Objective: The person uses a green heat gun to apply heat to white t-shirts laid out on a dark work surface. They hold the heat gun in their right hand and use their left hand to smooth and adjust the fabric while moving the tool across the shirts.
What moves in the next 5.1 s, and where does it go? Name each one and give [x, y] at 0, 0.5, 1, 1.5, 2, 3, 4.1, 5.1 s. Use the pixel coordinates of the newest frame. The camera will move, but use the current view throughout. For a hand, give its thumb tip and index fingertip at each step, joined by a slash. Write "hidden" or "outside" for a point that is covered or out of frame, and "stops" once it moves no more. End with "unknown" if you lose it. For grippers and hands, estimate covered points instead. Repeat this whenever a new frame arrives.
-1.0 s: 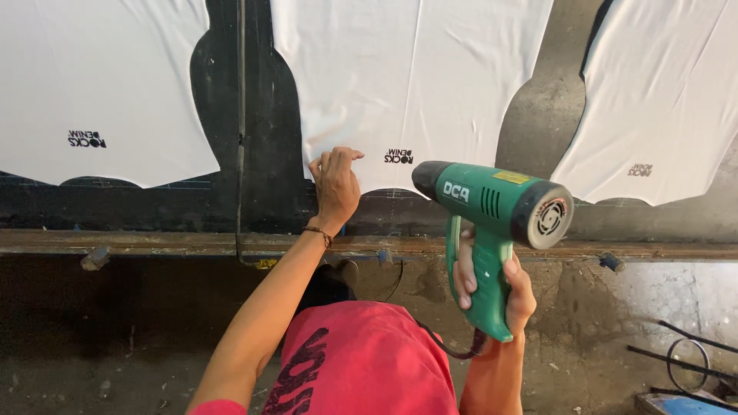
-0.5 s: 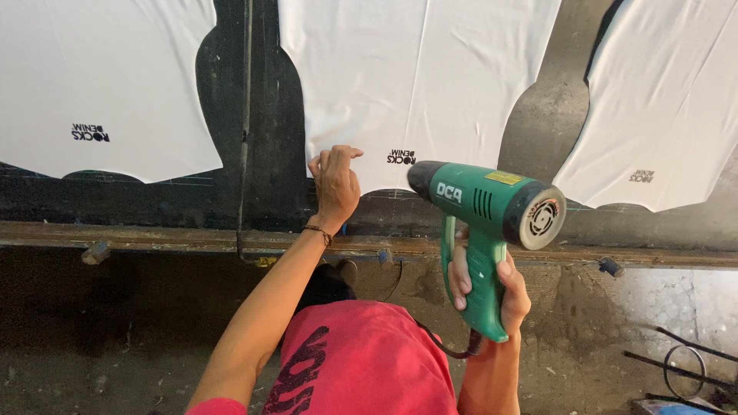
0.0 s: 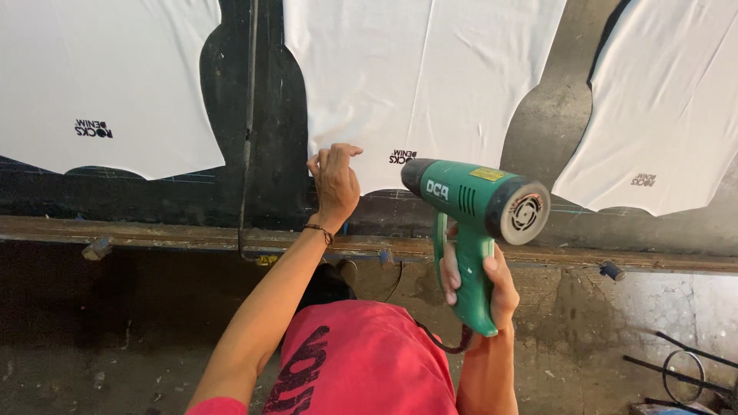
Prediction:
green heat gun: [473, 214] [507, 220] [503, 215] [493, 216] [474, 213] [488, 205] [476, 201] [489, 211]
left hand: [339, 163]/[362, 152] [340, 159]/[354, 149] [349, 157]/[360, 147] [349, 158]/[357, 145] [337, 152]/[343, 133] [351, 152]/[356, 136] [345, 150]/[349, 134] [341, 152]/[345, 135]
right hand: [492, 260]/[449, 225] [517, 259]/[477, 223] [515, 258]/[476, 221] [513, 257]/[470, 216] [494, 259]/[449, 222] [504, 245]/[462, 210] [486, 251]/[448, 212] [499, 254]/[461, 218]

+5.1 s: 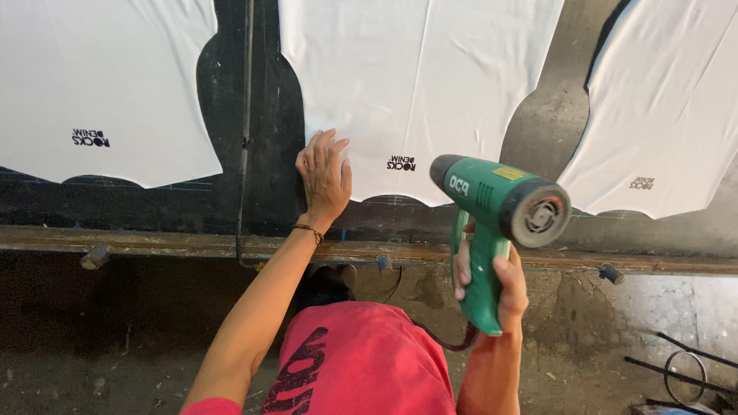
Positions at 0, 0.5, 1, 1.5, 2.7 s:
green heat gun: [492, 216] [481, 223] [499, 229] [442, 233] [453, 225]
black power cable: [246, 142] [246, 142] [246, 142] [255, 139] [141, 148]
left hand: [346, 157]/[349, 141] [342, 159]/[341, 138] [317, 158]/[307, 129] [288, 196]/[250, 168] [182, 252]/[127, 215]
right hand: [502, 259]/[465, 223] [496, 267]/[457, 235] [508, 276]/[472, 234] [452, 292]/[421, 240] [455, 283]/[422, 232]

